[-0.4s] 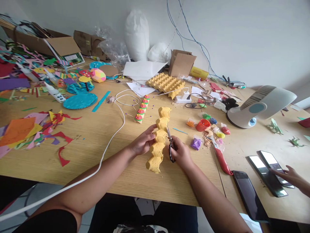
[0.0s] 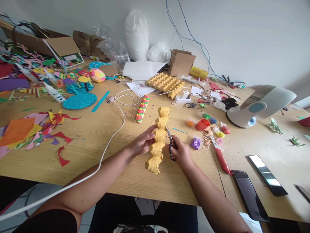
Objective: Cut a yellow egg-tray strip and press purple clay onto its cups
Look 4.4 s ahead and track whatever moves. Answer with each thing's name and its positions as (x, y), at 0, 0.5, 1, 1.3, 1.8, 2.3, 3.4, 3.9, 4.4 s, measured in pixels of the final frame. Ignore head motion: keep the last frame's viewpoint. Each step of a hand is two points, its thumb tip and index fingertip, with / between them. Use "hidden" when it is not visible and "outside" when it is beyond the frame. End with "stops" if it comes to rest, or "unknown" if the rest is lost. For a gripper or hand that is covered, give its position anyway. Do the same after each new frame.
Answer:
yellow egg-tray strip: (159, 138) (160, 139) (162, 140) (161, 139) (163, 143) (163, 146) (164, 147) (164, 147) (163, 144)
black-handled scissors: (171, 142) (172, 141) (181, 140) (176, 139) (176, 138) (177, 136) (177, 137) (177, 136) (182, 135)
left hand: (155, 134)/(162, 126) (156, 135)/(162, 128) (158, 136)/(163, 128) (156, 135)/(161, 127) (158, 143)/(165, 129) (157, 145)/(166, 133) (158, 147)/(167, 133) (158, 147)/(167, 133) (158, 143)/(166, 131)
right hand: (168, 145)/(168, 138) (168, 144)/(169, 139) (176, 139)/(174, 137) (171, 142)/(173, 134) (172, 141)/(173, 134) (175, 140)/(176, 132) (174, 139)/(176, 133) (173, 139)/(176, 134) (177, 137)/(179, 134)

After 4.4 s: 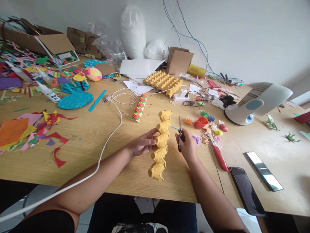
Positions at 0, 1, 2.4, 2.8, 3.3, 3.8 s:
yellow egg-tray strip: (161, 142) (161, 145) (161, 146) (161, 140) (160, 137) (155, 132)
black-handled scissors: (180, 133) (174, 137) (176, 135) (177, 136) (175, 137) (171, 141)
left hand: (156, 142)/(164, 129) (156, 142)/(164, 131) (155, 143)/(164, 131) (158, 140)/(161, 129) (156, 134)/(158, 126) (150, 129)/(154, 118)
right hand: (176, 135)/(177, 132) (170, 139)/(170, 134) (172, 137)/(174, 133) (173, 137)/(176, 131) (177, 134)/(169, 137) (168, 144)/(167, 137)

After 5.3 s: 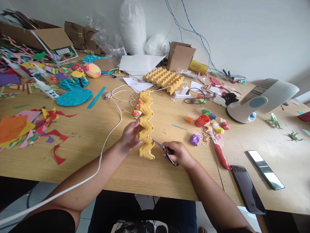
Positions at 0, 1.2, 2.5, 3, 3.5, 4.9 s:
yellow egg-tray strip: (146, 124) (162, 137) (151, 143) (142, 145) (139, 145) (142, 149)
black-handled scissors: (165, 150) (177, 136) (176, 135) (174, 138) (173, 137) (178, 143)
left hand: (140, 121)/(147, 117) (162, 141)/(163, 127) (149, 137)/(159, 128) (146, 131)/(158, 131) (147, 129)/(151, 135) (151, 140)/(151, 143)
right hand: (162, 155)/(160, 148) (168, 142)/(171, 134) (172, 139)/(174, 129) (169, 142)/(172, 132) (168, 141)/(170, 133) (171, 144)/(170, 139)

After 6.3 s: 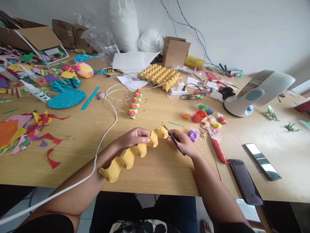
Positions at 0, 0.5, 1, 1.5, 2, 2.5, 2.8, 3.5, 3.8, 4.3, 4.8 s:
yellow egg-tray strip: (138, 150) (139, 150) (140, 150) (139, 151) (140, 151) (140, 150) (141, 150) (140, 150) (140, 154) (141, 136) (142, 126)
black-handled scissors: (173, 138) (173, 138) (173, 138) (173, 137) (173, 137) (172, 137) (172, 137) (176, 135) (178, 132) (183, 129) (180, 130)
left hand: (151, 140)/(147, 143) (151, 141)/(147, 143) (152, 141)/(145, 144) (152, 142)/(144, 144) (152, 142)/(145, 144) (152, 142)/(146, 144) (152, 141)/(147, 143) (153, 141)/(147, 144) (154, 145)/(150, 148) (151, 133)/(155, 131) (152, 135)/(157, 128)
right hand: (167, 140)/(167, 137) (167, 140)/(167, 137) (167, 139)/(167, 136) (168, 139)/(169, 138) (167, 139)/(168, 137) (166, 139)/(167, 137) (166, 139)/(167, 138) (169, 135)/(170, 133) (170, 137)/(171, 130) (178, 133)/(177, 127) (173, 135)/(175, 127)

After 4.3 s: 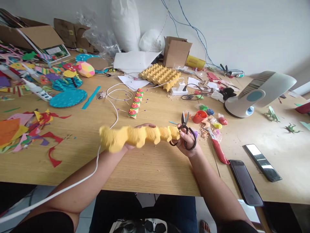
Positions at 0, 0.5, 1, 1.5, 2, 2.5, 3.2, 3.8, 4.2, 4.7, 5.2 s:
yellow egg-tray strip: (141, 136) (142, 126) (149, 114) (149, 116) (138, 109) (138, 112) stops
black-handled scissors: (184, 129) (181, 130) (180, 130) (175, 134) (167, 141) (169, 140) stops
left hand: (151, 133)/(156, 131) (153, 135)/(157, 128) (152, 130)/(154, 126) (148, 120)/(151, 122) (139, 117)/(145, 112) (140, 119)/(146, 114) (143, 120)/(147, 115) (143, 120)/(146, 116) (143, 120)/(146, 117) (143, 119)/(147, 114) (143, 119)/(146, 113)
right hand: (179, 133)/(178, 127) (174, 135)/(176, 127) (172, 133)/(175, 128) (168, 135)/(170, 129) (164, 146)/(164, 138) (164, 145)/(166, 136) stops

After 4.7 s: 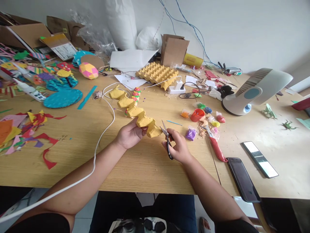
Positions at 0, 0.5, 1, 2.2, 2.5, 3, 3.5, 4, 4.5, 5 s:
yellow egg-tray strip: (136, 113) (135, 113) (135, 113) (143, 113) (143, 113) (144, 114) (144, 113) (146, 115) (150, 117) (151, 122)
left hand: (140, 118)/(143, 113) (140, 118)/(143, 112) (139, 118)/(142, 115) (142, 120)/(146, 119) (141, 120)/(146, 117) (142, 120)/(146, 118) (142, 120)/(146, 118) (143, 120)/(147, 121) (146, 126)/(150, 123) (149, 130)/(153, 131)

